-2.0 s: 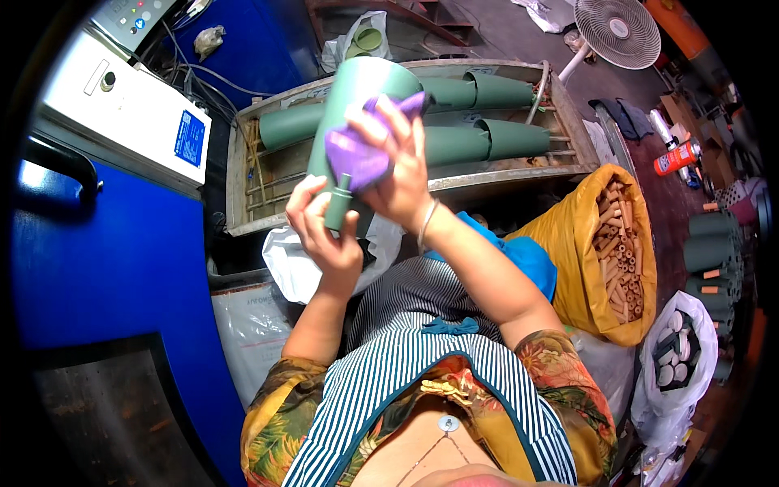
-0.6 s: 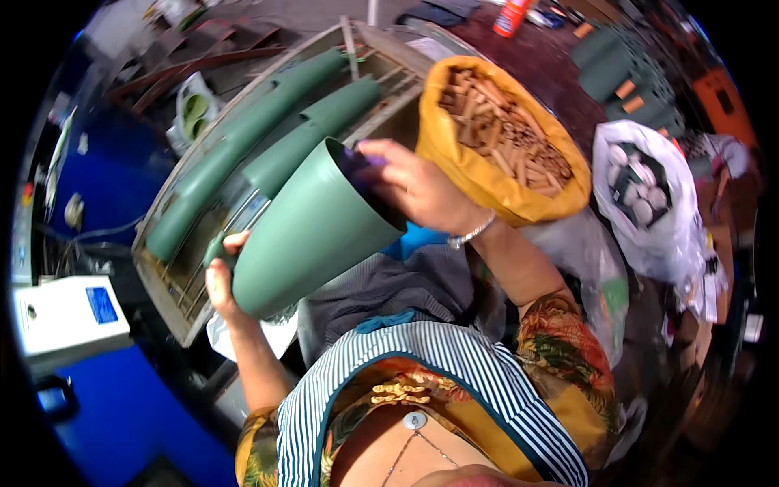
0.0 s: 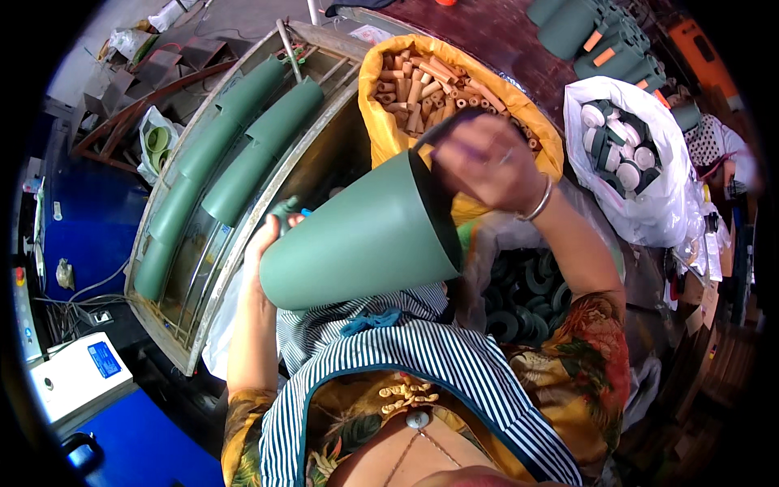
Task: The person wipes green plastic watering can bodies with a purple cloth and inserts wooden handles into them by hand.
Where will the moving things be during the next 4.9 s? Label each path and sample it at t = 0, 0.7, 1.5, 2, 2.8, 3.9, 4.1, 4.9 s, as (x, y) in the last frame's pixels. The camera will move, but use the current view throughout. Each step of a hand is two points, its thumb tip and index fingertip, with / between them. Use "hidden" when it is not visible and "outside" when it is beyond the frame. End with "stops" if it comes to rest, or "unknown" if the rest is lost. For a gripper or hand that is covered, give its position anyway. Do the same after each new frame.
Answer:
green plastic can body: (359, 237) (348, 241) (347, 251) (367, 250) (345, 238) (303, 264) (304, 259) (320, 303)
purple cloth: (460, 136) (517, 141) stops
wooden handle: hidden (431, 166) (338, 262) (328, 247) (298, 232) (253, 267) (251, 267) (273, 234)
green ring-shaped base: hidden hidden hidden hidden (532, 257) (408, 242) (406, 240) (394, 295)
left hand: (270, 215)/(292, 223) (253, 233)/(293, 232) (277, 248)/(309, 253) (272, 259)/(301, 248) (285, 255)/(273, 246) (246, 291)/(240, 286) (245, 291)/(239, 284) (251, 250)/(262, 264)
right hand: (457, 171)/(448, 160) (429, 177)/(431, 154) (350, 264)/(337, 251) (467, 190)/(469, 192) (536, 256)/(543, 253) (397, 274)/(392, 250) (402, 271)/(387, 253) (415, 369)/(389, 327)

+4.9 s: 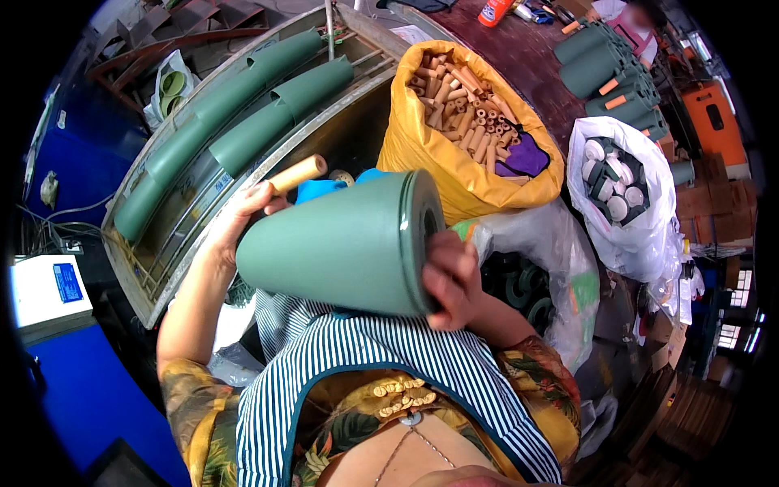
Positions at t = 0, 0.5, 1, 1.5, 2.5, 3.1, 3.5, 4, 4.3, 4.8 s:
green plastic can body: (338, 243) (504, 168) (506, 182) (374, 119) (182, 163) (241, 152) (234, 140) (309, 84) (545, 52) (586, 83)
wooden handle: (297, 174) (467, 182) (465, 146) (352, 170) (170, 208) (223, 201) (220, 196) (299, 165) (521, 113) (614, 95)
green round cap: hidden hidden hidden hidden (381, 160) (413, 147) (419, 145) hidden hidden hidden
left hand: (272, 183)/(276, 203) (344, 223)/(339, 214) (339, 186)/(338, 158) (311, 204)/(314, 192) (315, 185)/(331, 187) (336, 174)/(364, 174) (344, 179)/(360, 177) (383, 180)/(379, 179) (450, 169)/(444, 126) (389, 193)/(391, 189)
right hand: (430, 321)/(412, 272) (473, 185)/(448, 169) (561, 163)/(565, 167) (600, 171)/(605, 176) (401, 182)/(372, 140) (403, 200)/(447, 121) (419, 189)/(459, 138) (434, 180)/(409, 186) (518, 141)/(510, 137) (595, 85)/(592, 100)

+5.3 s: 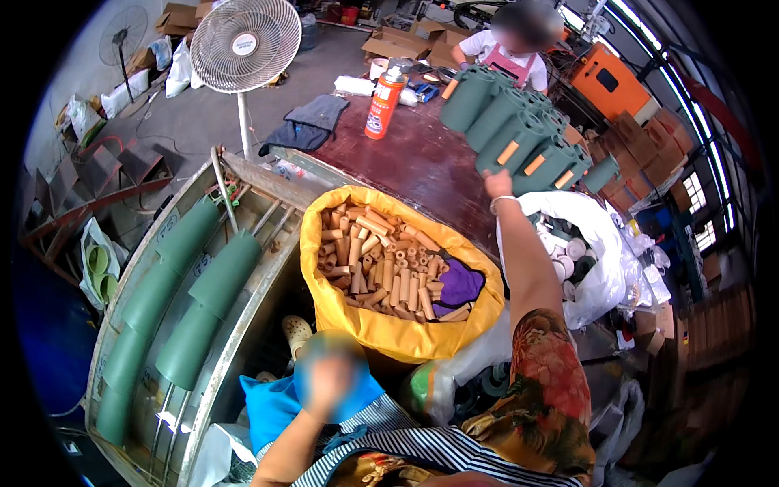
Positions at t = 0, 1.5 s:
green plastic can body: (508, 146) (534, 168)
wooden handle: (508, 153) (529, 164)
left hand: (356, 371)/(352, 364) (323, 398)/(319, 384)
right hand: (488, 170)/(501, 173) (345, 412)/(349, 383)

